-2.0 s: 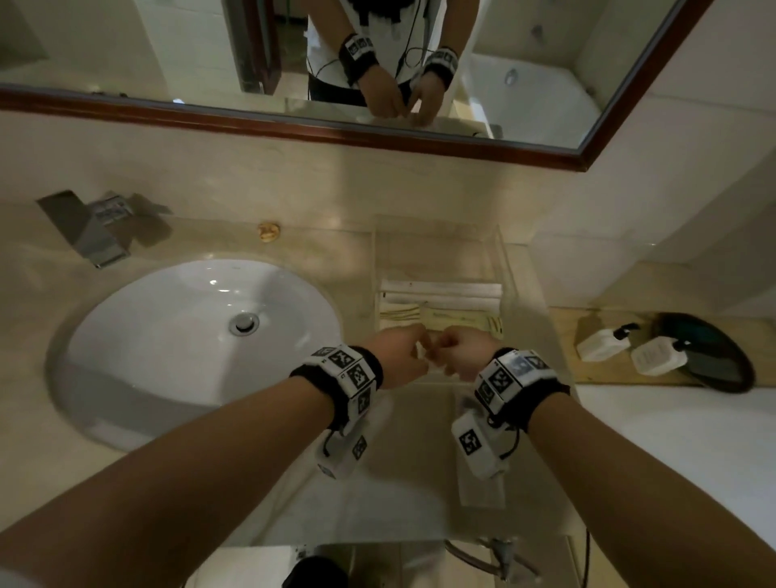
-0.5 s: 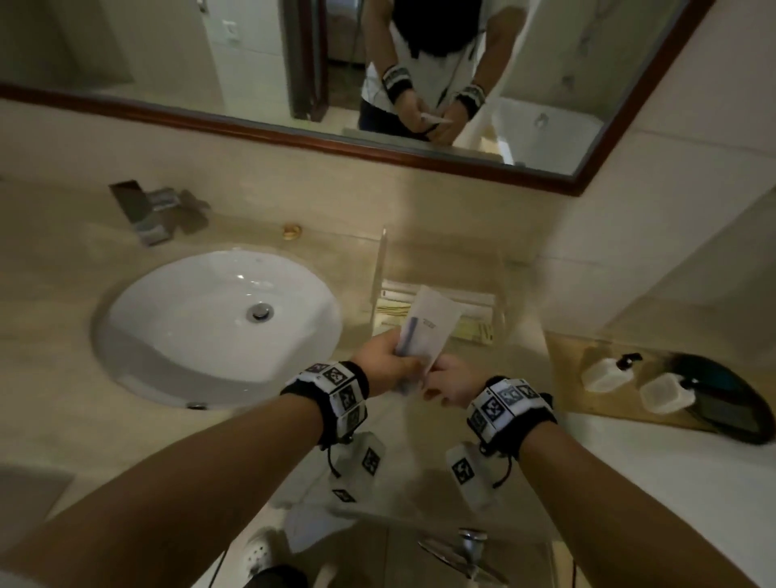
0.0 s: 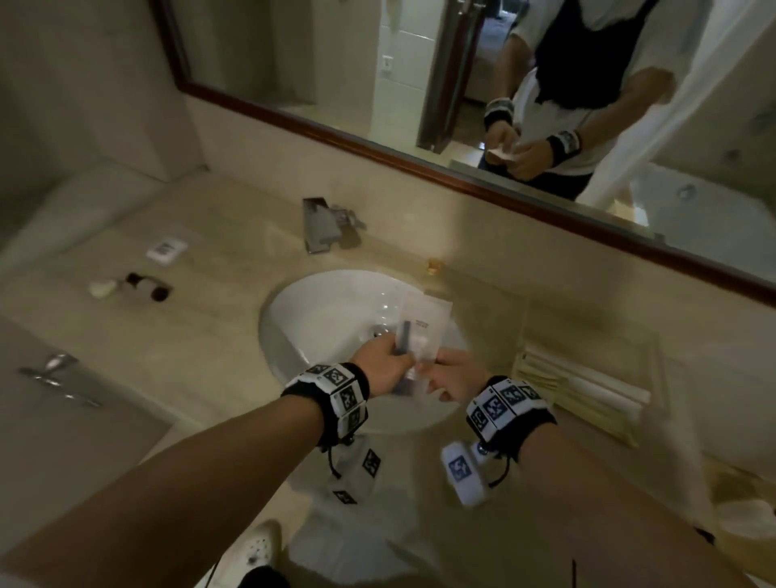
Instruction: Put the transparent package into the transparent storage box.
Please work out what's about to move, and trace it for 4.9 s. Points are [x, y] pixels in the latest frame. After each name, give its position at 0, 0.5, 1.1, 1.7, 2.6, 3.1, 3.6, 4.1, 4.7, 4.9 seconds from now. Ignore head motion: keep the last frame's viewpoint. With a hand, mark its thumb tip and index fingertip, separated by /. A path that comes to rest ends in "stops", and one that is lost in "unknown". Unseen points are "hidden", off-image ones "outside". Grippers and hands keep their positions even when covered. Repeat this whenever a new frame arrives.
transparent razor package: [421, 342] [235, 261] [219, 261] [232, 244] [345, 234] [507, 336] [625, 429] [613, 434] [602, 440] [601, 439]
small white sachet: [166, 250] [166, 250] [170, 233] [203, 234] hidden hidden hidden hidden hidden hidden
left hand: [418, 357]/[414, 359] [235, 282]/[231, 280] [169, 252]/[181, 239] [183, 246]/[197, 241] [343, 253]/[347, 243] [483, 362]/[490, 337] [592, 432]/[585, 400] [577, 421]/[578, 407] [577, 440]/[587, 420] [578, 434]/[587, 418]
right hand: [416, 364]/[414, 364] [235, 290]/[233, 286] [217, 280]/[222, 280] [239, 269]/[236, 262] [336, 267]/[338, 249] [522, 329]/[527, 340] [642, 457]/[652, 455] [632, 441]/[637, 462] [611, 450]/[606, 453] [614, 453]/[609, 461]

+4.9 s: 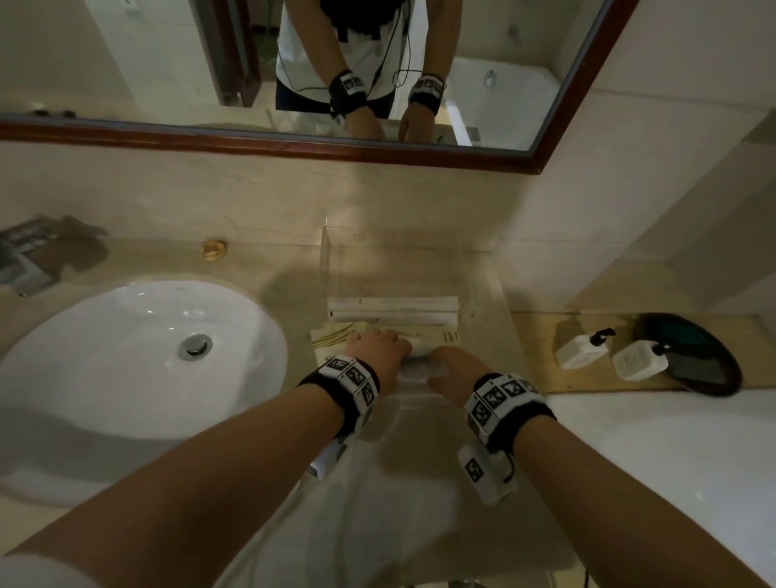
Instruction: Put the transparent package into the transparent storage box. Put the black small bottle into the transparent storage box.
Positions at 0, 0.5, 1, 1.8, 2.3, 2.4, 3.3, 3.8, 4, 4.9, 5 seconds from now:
transparent razor package: [418, 367] [402, 362] [423, 369] [418, 362] stops
small black-capped bottle: hidden hidden hidden hidden [401, 381] [359, 365] outside outside outside [140, 382] [193, 371]
small black bottle with label: outside outside outside outside outside outside outside outside outside [63, 353] [128, 351]
small yellow package: [333, 341] [358, 338] [343, 346] stops
left hand: [398, 372]/[406, 350] [360, 368]/[365, 329] [417, 385]/[422, 335] [436, 440]/[448, 422] [415, 399]/[426, 338] [376, 382]/[380, 334] outside outside outside [100, 343]/[93, 359] [166, 339]/[150, 360]
right hand: [431, 376]/[429, 385] [421, 369]/[420, 366] [444, 374]/[446, 378] [490, 430]/[500, 425] [402, 392]/[402, 381] [360, 377]/[343, 379] outside outside outside [114, 409]/[145, 390] [187, 391]/[205, 380]

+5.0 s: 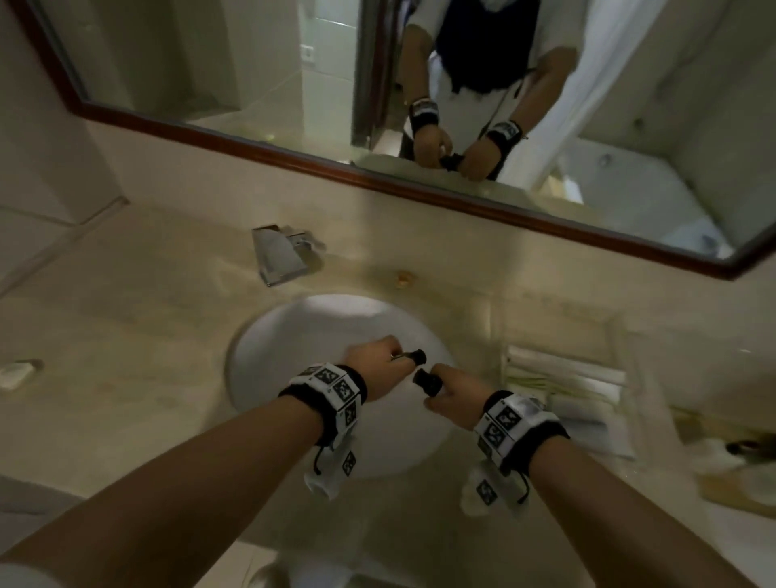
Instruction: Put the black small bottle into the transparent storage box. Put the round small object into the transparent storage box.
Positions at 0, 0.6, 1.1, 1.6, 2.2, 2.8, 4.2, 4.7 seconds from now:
small black-capped bottle: [430, 383] [631, 438] [654, 447] [639, 452] [628, 450] [610, 442] [632, 457] hidden
small black bottle with label: [411, 358] [574, 403] [605, 441] [603, 441] [596, 441] [583, 436] [582, 442] hidden
left hand: [427, 354]/[403, 366] [560, 409]/[549, 396] [588, 439]/[572, 433] [576, 433]/[577, 430] [570, 434]/[566, 429] [560, 434]/[568, 410] [433, 451]/[438, 433] [381, 356]/[388, 344]
right hand: [429, 399]/[434, 393] [628, 436]/[618, 431] [651, 451]/[638, 444] [631, 450]/[615, 445] [629, 457]/[614, 449] [586, 439]/[573, 412] [461, 450]/[461, 446] [419, 329]/[412, 336]

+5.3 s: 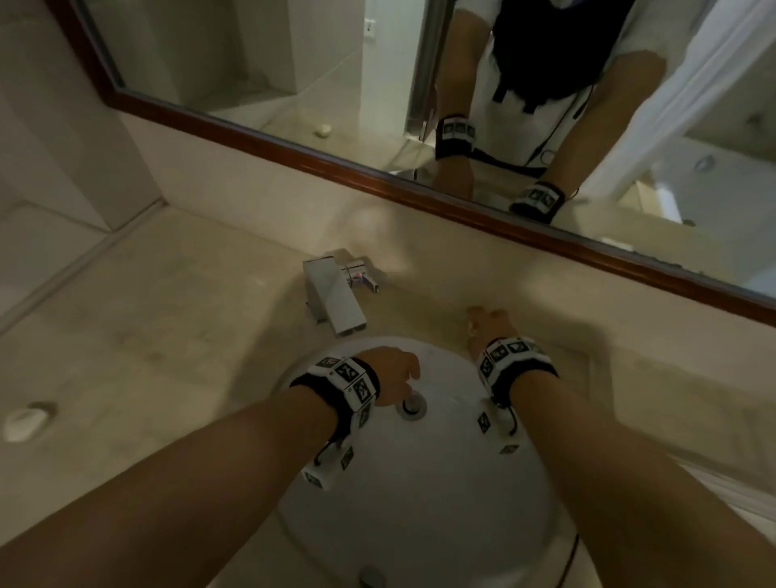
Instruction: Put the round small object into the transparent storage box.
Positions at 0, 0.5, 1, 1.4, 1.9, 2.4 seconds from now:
small golden round object: [474, 318] [468, 341] [365, 398] [228, 401] [158, 393] [194, 384]
left hand: [410, 386]/[413, 373] [394, 392]/[398, 382] [324, 407]/[336, 392] [159, 423]/[178, 397] [36, 418]/[47, 402] [172, 399]/[177, 373]
right hand: [473, 337]/[472, 311] [474, 349]/[473, 331] [350, 423]/[361, 396] [209, 423]/[208, 404] [136, 417]/[134, 391] [173, 406]/[175, 385]

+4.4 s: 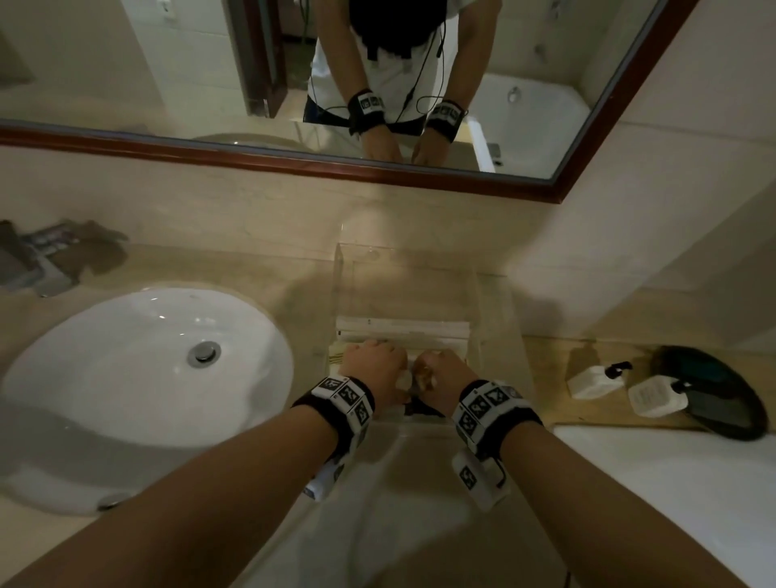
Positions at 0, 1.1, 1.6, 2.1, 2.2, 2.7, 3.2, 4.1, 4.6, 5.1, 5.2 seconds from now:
round white soap: [404, 379] [403, 382] [396, 361] stops
transparent storage box: [404, 349] [404, 349] [404, 349] [405, 359] [404, 358] [396, 347] [394, 328] [390, 320] [387, 320] [378, 312] [377, 308]
left hand: [412, 393]/[401, 365] [408, 394]/[402, 360] [391, 411]/[393, 360] [360, 433]/[360, 358] [353, 434]/[358, 365] [348, 421]/[367, 350] [340, 391]/[358, 343] [352, 389]/[366, 339] [351, 388]/[369, 338] [352, 382]/[363, 313] [350, 372]/[358, 308]
right hand: [406, 388]/[413, 371] [453, 387]/[458, 366] [423, 421]/[434, 403] [418, 427]/[417, 415] [415, 426]/[416, 411] [417, 421]/[420, 392] [410, 404]/[413, 373] [414, 396]/[406, 340] [410, 387]/[407, 335] [414, 386]/[411, 322] [409, 382]/[418, 311]

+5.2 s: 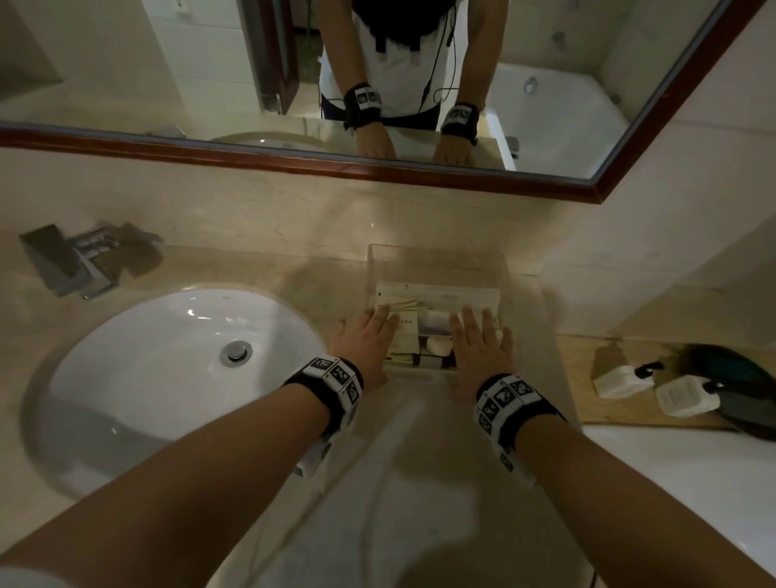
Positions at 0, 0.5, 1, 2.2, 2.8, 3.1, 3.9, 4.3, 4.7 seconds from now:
transparent storage box: [439, 318] [436, 320] [436, 320] [436, 320] [440, 336] [438, 332] [437, 297] [437, 282] [440, 284]
left hand: [388, 374]/[395, 310] [386, 369]/[399, 322] [394, 370]/[404, 354] [403, 419]/[408, 391] [403, 404]/[407, 375] [399, 404]/[409, 375] [402, 355]/[410, 294] [399, 337]/[403, 300] [403, 342]/[404, 302]
right hand: [446, 384]/[454, 313] [438, 357]/[442, 332] [437, 352]/[443, 336] [489, 354]/[495, 353] [452, 413]/[453, 331] [455, 405]/[453, 335] [459, 357]/[461, 315] [456, 345]/[460, 302] [456, 347]/[460, 302]

